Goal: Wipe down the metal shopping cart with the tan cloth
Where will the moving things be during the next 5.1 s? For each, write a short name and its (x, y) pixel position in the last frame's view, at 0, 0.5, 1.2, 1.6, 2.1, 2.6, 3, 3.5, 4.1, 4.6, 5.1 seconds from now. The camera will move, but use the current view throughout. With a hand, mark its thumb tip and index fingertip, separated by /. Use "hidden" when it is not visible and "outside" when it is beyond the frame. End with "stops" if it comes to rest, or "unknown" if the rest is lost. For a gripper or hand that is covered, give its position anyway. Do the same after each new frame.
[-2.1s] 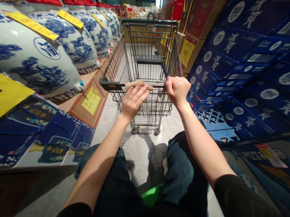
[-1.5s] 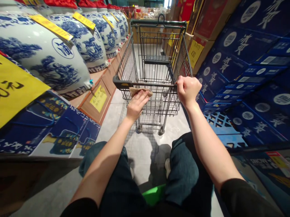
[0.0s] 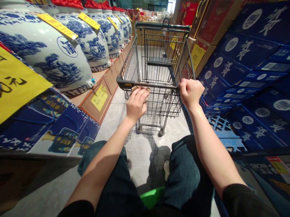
tan cloth: (140, 89) (143, 91) (140, 81) (139, 79) (147, 82) (149, 82) (154, 86) (158, 89) (162, 89) (164, 90) (170, 90)
left hand: (142, 101)/(150, 93) (148, 103)/(157, 96) (137, 96)/(145, 89) (137, 93)/(146, 85) (150, 93)/(160, 90) (155, 95)/(160, 94) (161, 99)/(165, 98) (166, 103)/(170, 102) (169, 103)/(177, 96) (171, 103)/(178, 101) (177, 106)/(180, 105)
right hand: (182, 79)/(180, 90) (182, 80)/(180, 90) (182, 81)/(180, 91) (182, 81)/(180, 92) (181, 81)/(180, 92) (182, 81)/(180, 92) (183, 81)/(180, 91) (186, 81)/(176, 89) (188, 82)/(182, 90) (192, 80)/(182, 90) (189, 82)/(182, 92)

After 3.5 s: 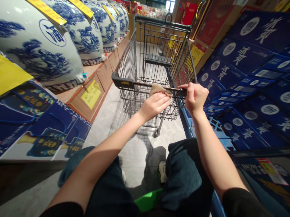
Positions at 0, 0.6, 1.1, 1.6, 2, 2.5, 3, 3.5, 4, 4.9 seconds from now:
tan cloth: (159, 90) (163, 90) (165, 91) (171, 91) (173, 96) (171, 96) (159, 83) (155, 88) (149, 92) (129, 76)
left hand: (167, 104)/(172, 103) (170, 104)/(179, 98) (172, 104)/(179, 103) (178, 108)/(180, 108) (180, 109)/(182, 109) (176, 106)/(178, 107) (162, 97)/(174, 95) (162, 102)/(165, 102) (152, 104)/(154, 107) (136, 94)/(143, 95)
right hand: (190, 83)/(178, 90) (191, 84)/(184, 91) (196, 82)/(184, 92) (194, 84)/(184, 94) (194, 85)/(185, 94) (193, 86)/(184, 94) (192, 85)/(185, 94) (190, 86)/(185, 94) (185, 85)/(185, 93) (185, 85)/(187, 94)

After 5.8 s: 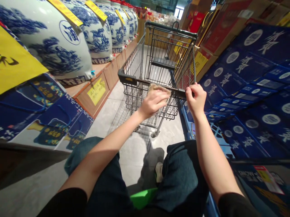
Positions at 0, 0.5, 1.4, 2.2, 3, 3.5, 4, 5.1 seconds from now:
tan cloth: (159, 89) (158, 88) (161, 91) (164, 90) (169, 91) (166, 95) (171, 97) (172, 96)
left hand: (162, 103)/(165, 105) (163, 103)/(166, 105) (164, 106)/(166, 109) (167, 105)/(177, 101) (171, 103)/(178, 99) (170, 109)/(177, 106) (175, 109)/(180, 107) (177, 109)/(182, 107)
right hand: (186, 87)/(188, 96) (187, 86)/(188, 96) (188, 87)/(189, 95) (186, 86)/(188, 95) (185, 86)/(188, 95) (200, 83)/(187, 93) (196, 84)/(187, 77) (201, 81)/(189, 88)

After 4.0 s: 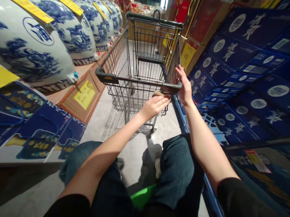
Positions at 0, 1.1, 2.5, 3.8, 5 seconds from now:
tan cloth: (159, 94) (160, 93) (155, 95) (114, 85) (116, 92)
metal shopping cart: (145, 68) (144, 68) (145, 69) (145, 73) (145, 74)
left hand: (164, 105)/(170, 103) (166, 106)/(171, 103) (152, 105)/(159, 103) (115, 95)/(121, 92) (110, 97)/(119, 92)
right hand: (182, 77)/(173, 71) (186, 74)/(175, 83) (190, 74)/(181, 83) (192, 76)/(183, 83) (172, 84)/(176, 91)

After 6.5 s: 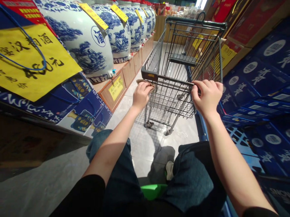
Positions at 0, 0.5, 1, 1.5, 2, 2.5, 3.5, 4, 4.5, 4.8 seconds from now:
tan cloth: (145, 83) (149, 87) (154, 81) (151, 68) (156, 74) (161, 74) (164, 89) (172, 87) (165, 85) (169, 80)
left hand: (148, 91)/(155, 90) (149, 93)/(156, 92) (151, 92)/(161, 89) (150, 83)/(159, 79) (155, 88)/(164, 84) (159, 85)/(167, 83) (164, 96)/(171, 95) (171, 97)/(179, 95) (166, 95)/(174, 93) (165, 91)/(174, 89)

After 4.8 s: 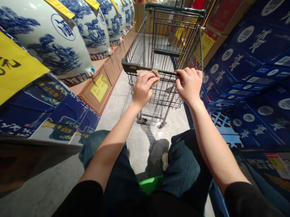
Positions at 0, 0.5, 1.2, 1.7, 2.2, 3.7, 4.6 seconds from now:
tan cloth: (152, 74) (150, 75) (163, 74) (160, 86) (143, 88) (128, 85) (144, 89)
left hand: (150, 87)/(159, 83) (149, 85)/(158, 82) (160, 86)/(170, 84) (159, 94)/(166, 94) (139, 95)/(146, 90) (130, 92)/(131, 84) (147, 92)/(146, 81)
right hand: (177, 80)/(173, 74) (177, 80)/(173, 74) (179, 82)/(174, 76) (180, 84)/(174, 77) (180, 83)/(174, 77) (181, 81)/(177, 79) (150, 96)/(146, 89)

